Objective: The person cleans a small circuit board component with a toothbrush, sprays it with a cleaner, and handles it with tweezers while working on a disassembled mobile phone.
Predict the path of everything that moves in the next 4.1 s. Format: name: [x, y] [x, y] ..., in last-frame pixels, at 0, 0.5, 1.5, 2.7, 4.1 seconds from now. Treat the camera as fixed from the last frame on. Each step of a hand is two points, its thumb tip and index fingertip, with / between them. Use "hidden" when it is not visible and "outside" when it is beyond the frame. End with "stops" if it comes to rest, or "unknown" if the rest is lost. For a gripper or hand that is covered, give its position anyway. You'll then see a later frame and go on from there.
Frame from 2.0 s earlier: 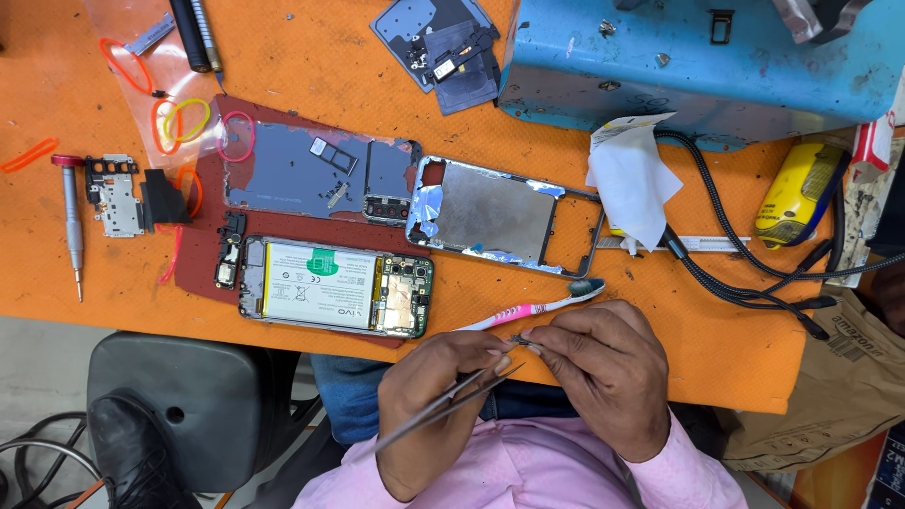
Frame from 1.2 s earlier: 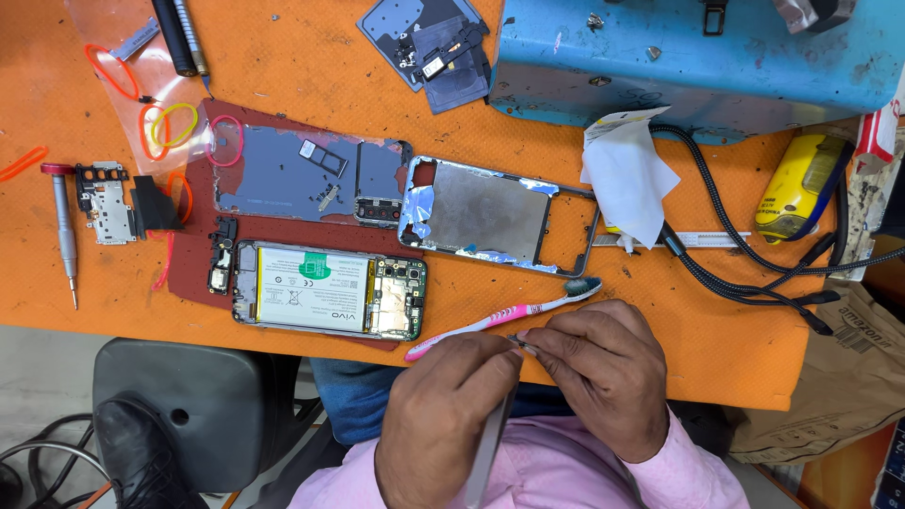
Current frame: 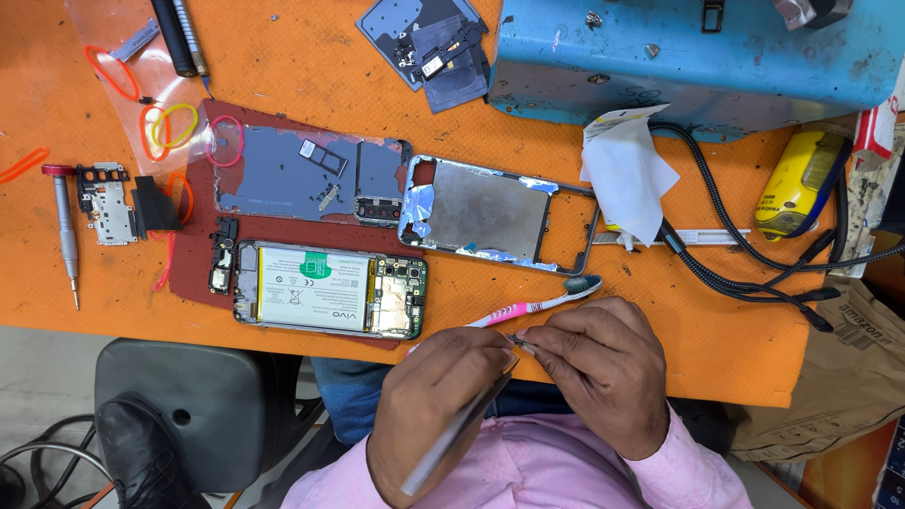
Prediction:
metal tweezers: [458, 427] [508, 442] [456, 422] [450, 421] [449, 428]
left hand: [500, 381]/[502, 360] [508, 390]/[526, 362] [504, 376]/[500, 357] [496, 380]/[493, 355] [504, 384]/[499, 363]

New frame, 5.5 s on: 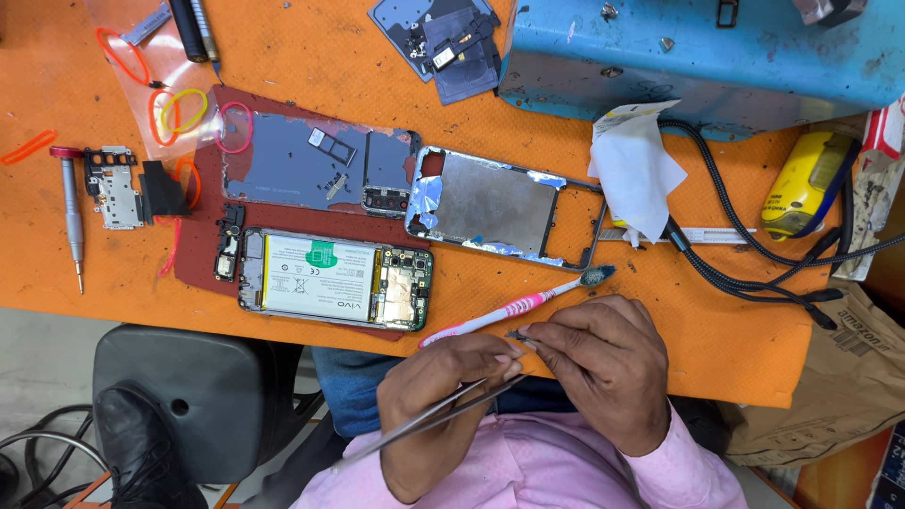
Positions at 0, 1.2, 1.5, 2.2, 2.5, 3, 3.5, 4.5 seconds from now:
metal tweezers: [430, 418] [494, 426] [456, 415] [453, 427] [489, 442] [453, 411] [445, 422] [430, 422]
left hand: [511, 380]/[500, 364] [513, 375]/[521, 352] [524, 370]/[514, 355] [504, 376]/[504, 355] [513, 383]/[514, 359] [520, 371]/[515, 354] [504, 381]/[503, 357] [516, 380]/[503, 367]

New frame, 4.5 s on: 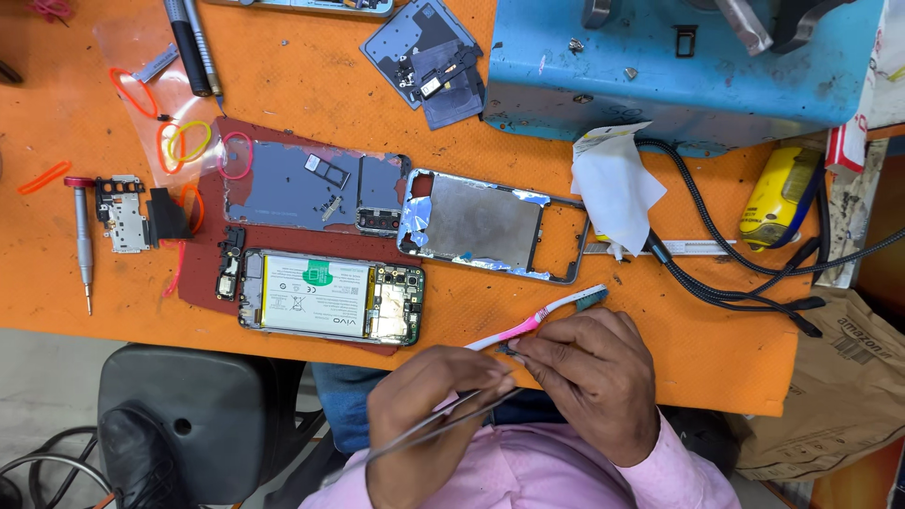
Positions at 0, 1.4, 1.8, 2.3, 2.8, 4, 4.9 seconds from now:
metal tweezers: [420, 434] [413, 421] [421, 428] [440, 429] [453, 435] [432, 435] [454, 436]
left hand: [504, 392]/[490, 379] [476, 373]/[466, 352] [484, 378]/[472, 361] [492, 381]/[484, 359] [501, 378]/[493, 355] [492, 385]/[481, 370] [500, 386]/[496, 364]

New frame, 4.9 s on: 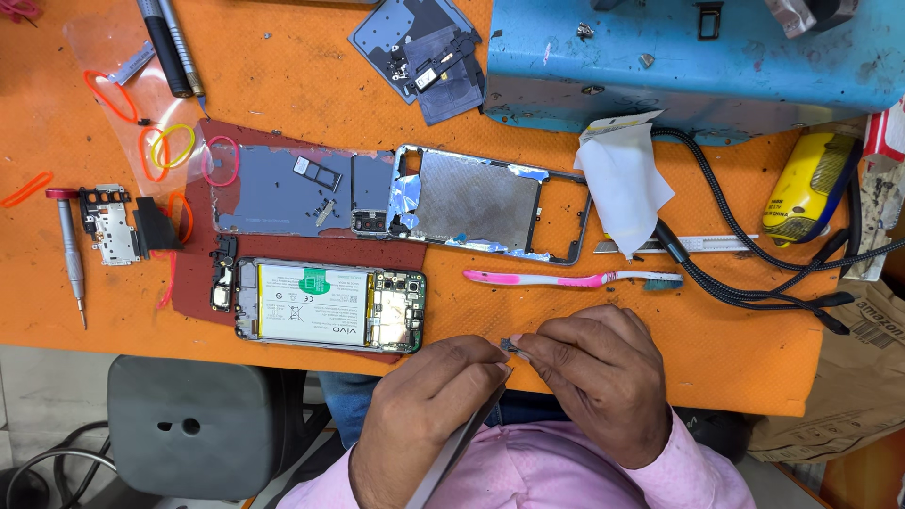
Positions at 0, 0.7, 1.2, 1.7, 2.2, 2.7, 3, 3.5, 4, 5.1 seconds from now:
metal tweezers: [455, 447] [449, 427] [436, 442] [485, 458] [441, 423] [433, 434] [446, 443] [497, 450] [418, 436] [528, 455]
left hand: [503, 393]/[498, 371] [503, 386]/[496, 367] [495, 390]/[486, 374] [502, 397]/[505, 372] [506, 377]/[489, 364] [490, 389]/[488, 366] [494, 387]/[492, 366] [499, 389]/[508, 369] [499, 389]/[482, 375] [520, 385]/[513, 374]

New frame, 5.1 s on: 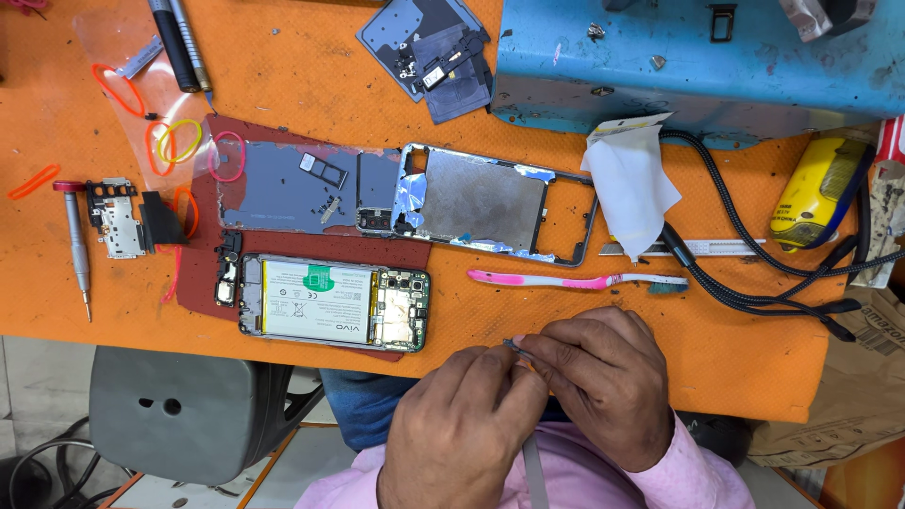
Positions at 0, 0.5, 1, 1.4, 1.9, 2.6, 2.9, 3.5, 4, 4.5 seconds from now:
metal tweezers: [532, 455] [455, 430] [417, 443] [442, 440] [443, 439] [486, 435] [482, 425] [469, 434] [185, 322] [177, 302]
small circuit board: [516, 348] [517, 345] [515, 344] [521, 337] [527, 330] [532, 334] [533, 335] [534, 334] [527, 332] [535, 335]
left hand: [525, 385]/[518, 373] [508, 382]/[504, 366] [478, 383]/[476, 366] [481, 402]/[475, 371] [485, 390]/[474, 363] [515, 378]/[508, 370] [508, 367]/[497, 369] [502, 400]/[482, 398] [168, 303]/[173, 283] [202, 278]/[205, 259]
right hand: [528, 360]/[528, 336] [527, 354]/[529, 337] [527, 352]/[527, 332] [527, 349]/[537, 329] [528, 350]/[542, 309] [540, 350]/[553, 323] [537, 348]/[556, 334] [539, 350]/[555, 329] [534, 347]/[546, 321] [540, 348]/[554, 323]

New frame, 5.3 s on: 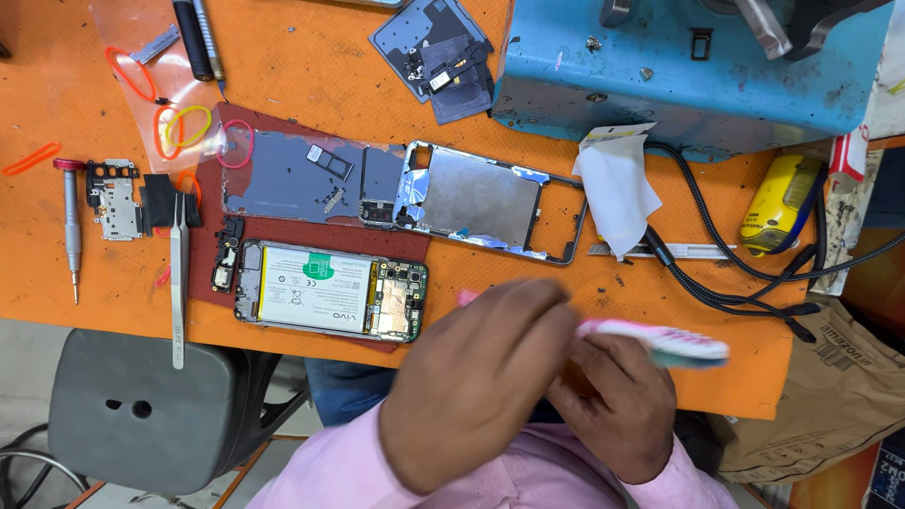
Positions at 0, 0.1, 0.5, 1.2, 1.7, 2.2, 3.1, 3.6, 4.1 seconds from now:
small circuit board: [544, 335] [545, 335] [520, 335] [521, 340] [520, 341] [526, 339] [528, 338] [520, 339] [533, 338]
pink and white toothbrush: [594, 328] [544, 346] [455, 412] [448, 405] [432, 416] [445, 403] [445, 404] [424, 404] [455, 405]
left hand: [552, 360]/[558, 317] [530, 373]/[528, 330] [477, 412]/[477, 359] [450, 417]/[497, 364] [436, 429]/[483, 373] [447, 418]/[494, 362] [451, 416]/[497, 363] [427, 413]/[477, 369] [458, 420]/[497, 369]
right hand: [545, 369]/[563, 335] [544, 365]/[560, 335] [533, 357]/[538, 330] [538, 354]/[540, 321] [541, 353]/[542, 321] [543, 356]/[542, 321] [539, 353]/[540, 322] [533, 353]/[534, 325] [543, 350]/[547, 327]

